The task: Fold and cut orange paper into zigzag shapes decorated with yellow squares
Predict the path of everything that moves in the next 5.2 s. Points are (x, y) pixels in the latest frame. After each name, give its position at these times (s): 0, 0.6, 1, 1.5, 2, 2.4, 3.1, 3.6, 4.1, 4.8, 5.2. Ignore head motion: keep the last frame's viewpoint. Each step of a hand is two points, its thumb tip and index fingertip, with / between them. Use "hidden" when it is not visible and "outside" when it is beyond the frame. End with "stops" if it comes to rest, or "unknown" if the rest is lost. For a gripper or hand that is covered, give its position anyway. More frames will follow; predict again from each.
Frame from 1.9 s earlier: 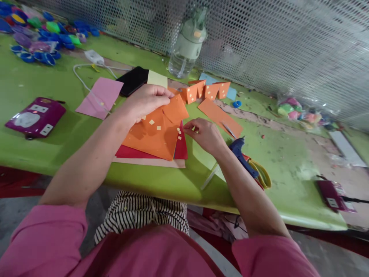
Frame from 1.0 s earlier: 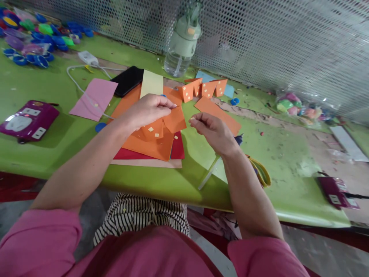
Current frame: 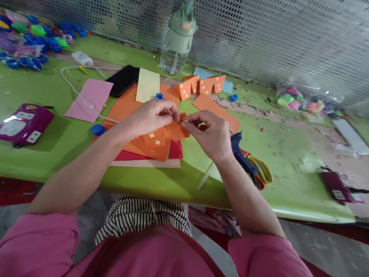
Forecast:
folded orange paper piece: (178, 129) (179, 127) (181, 127) (184, 125) (184, 126) (174, 113) (175, 114) (178, 117) (162, 83) (169, 93) (179, 108)
left hand: (172, 119)/(177, 118) (183, 117)/(180, 119) (182, 117)/(180, 119) (179, 119)/(180, 111) (177, 119)/(180, 111) (172, 107)/(170, 101) (172, 108)/(171, 99) (173, 111)/(176, 107) (158, 78)/(155, 76) (162, 90)/(163, 85) (175, 105)/(179, 100)
right hand: (182, 121)/(184, 123) (184, 119)/(181, 121) (189, 118)/(187, 120) (189, 115)/(191, 117) (194, 113)/(189, 114) (172, 152)/(169, 155) (160, 161)/(158, 164) (184, 113)/(185, 116) (142, 133)/(138, 133) (167, 111)/(167, 113) (180, 101)/(184, 105)

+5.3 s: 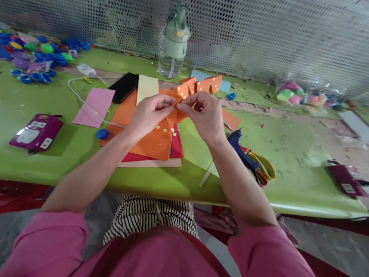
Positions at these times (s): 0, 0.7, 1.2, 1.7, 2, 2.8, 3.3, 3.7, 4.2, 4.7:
folded orange paper piece: (178, 110) (177, 108) (179, 107) (180, 108) (179, 108) (176, 108) (175, 116) (167, 111) (171, 112) (173, 113)
blue hot glue gun: (240, 149) (240, 149) (240, 149) (240, 149) (240, 149) (240, 149) (240, 149) (240, 149) (236, 143) (245, 143)
small yellow paper square: hidden (175, 100) (172, 102) hidden hidden (175, 100) (172, 102) (170, 103) stops
left hand: (174, 108)/(178, 103) (171, 105)/(173, 101) (174, 105)/(172, 104) (174, 103)/(172, 103) (173, 102)/(171, 104) (170, 106)/(172, 102) (175, 107)/(173, 107) (163, 101)/(163, 106) (165, 112)/(170, 107) (167, 115)/(172, 107)
right hand: (178, 103)/(183, 106) (181, 99)/(187, 105) (174, 113)/(183, 104) (174, 113)/(183, 106) (173, 114)/(183, 107) (182, 103)/(185, 97) (183, 104)/(183, 104) (177, 129)/(176, 130) (230, 147)/(235, 135) (245, 151)/(243, 144)

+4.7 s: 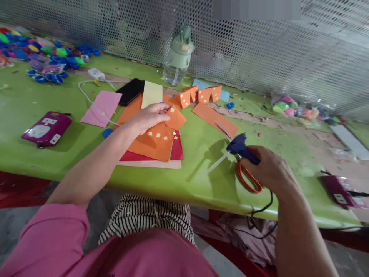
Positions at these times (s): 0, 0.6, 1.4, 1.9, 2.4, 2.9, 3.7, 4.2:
blue hot glue gun: (241, 148) (201, 134) (197, 139) (195, 139) (196, 139) (222, 136) (240, 154) (240, 154)
left hand: (170, 119)/(175, 112) (167, 119)/(173, 113) (168, 121)/(174, 118) (169, 122)/(175, 120) (170, 121)/(178, 120) (169, 120)/(175, 114) (166, 115)/(169, 110) (165, 115)/(169, 110)
right hand: (241, 156)/(240, 150) (193, 142)/(191, 146) (187, 144)/(192, 152) (187, 144)/(194, 154) (187, 145)/(195, 154) (207, 143)/(214, 145) (177, 137)/(177, 136) (175, 137)/(176, 139)

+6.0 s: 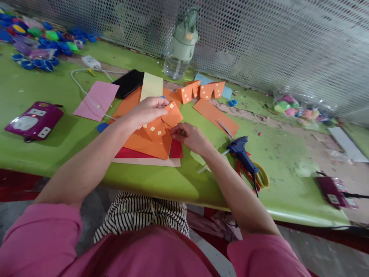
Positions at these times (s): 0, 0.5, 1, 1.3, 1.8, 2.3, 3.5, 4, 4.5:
folded orange paper piece: (172, 115) (175, 118) (177, 122) (176, 124) (178, 121) (182, 117) (172, 85) (174, 88) (181, 100)
small yellow paper square: (171, 106) (176, 111) (179, 114) (179, 115) (178, 112) (184, 108) (172, 76) (174, 78) (181, 91)
small yellow paper square: hidden (179, 121) (178, 121) (177, 121) (177, 121) (182, 117) (173, 87) (175, 89) (181, 101)
left hand: (166, 112)/(171, 110) (170, 117)/(176, 112) (172, 120)/(180, 115) (173, 120)/(179, 117) (175, 117)/(178, 110) (176, 111)/(176, 108) (164, 95)/(164, 95) (165, 97)/(165, 98) (172, 107)/(169, 109)
right hand: (174, 136)/(172, 135) (180, 120)/(181, 121) (179, 121)/(180, 122) (178, 122)/(178, 123) (186, 117)/(190, 120) (189, 114)/(194, 120) (181, 124)/(184, 127) (174, 132)/(175, 131) (219, 138)/(221, 139)

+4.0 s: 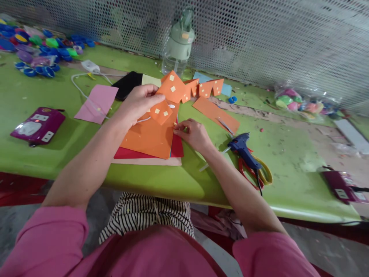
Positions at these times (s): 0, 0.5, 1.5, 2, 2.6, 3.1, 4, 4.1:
folded orange paper piece: (172, 88) (179, 99) (185, 111) stops
blue hot glue gun: (243, 150) (249, 146) (261, 137) (218, 137) (211, 137) stops
small yellow paper square: (172, 78) (179, 90) (186, 102) (188, 104) stops
small yellow paper square: (173, 89) (179, 100) (184, 112) stops
left hand: (164, 97)/(163, 98) (171, 107)/(168, 109) (175, 116)/(173, 117) (176, 116)/(173, 118) (176, 117)/(173, 118) (176, 117)/(173, 118) (178, 118)/(176, 117) (178, 118)/(176, 117)
right hand: (174, 132)/(175, 130) (219, 135)/(221, 136) (252, 143)/(244, 142) (212, 144)/(201, 144) (204, 143)/(200, 146) stops

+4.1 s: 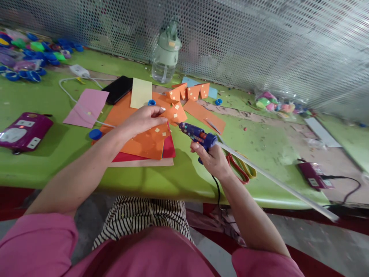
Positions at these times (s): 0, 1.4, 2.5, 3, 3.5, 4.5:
blue hot glue gun: (199, 136) (235, 148) (237, 153) stops
small yellow paper square: (200, 154) (200, 154) (187, 134) (181, 124) stops
right hand: (191, 142)/(191, 147) (228, 152)/(239, 152) (188, 134)/(195, 129) (182, 125)/(188, 123) (181, 125)/(190, 124) (182, 125)/(190, 126)

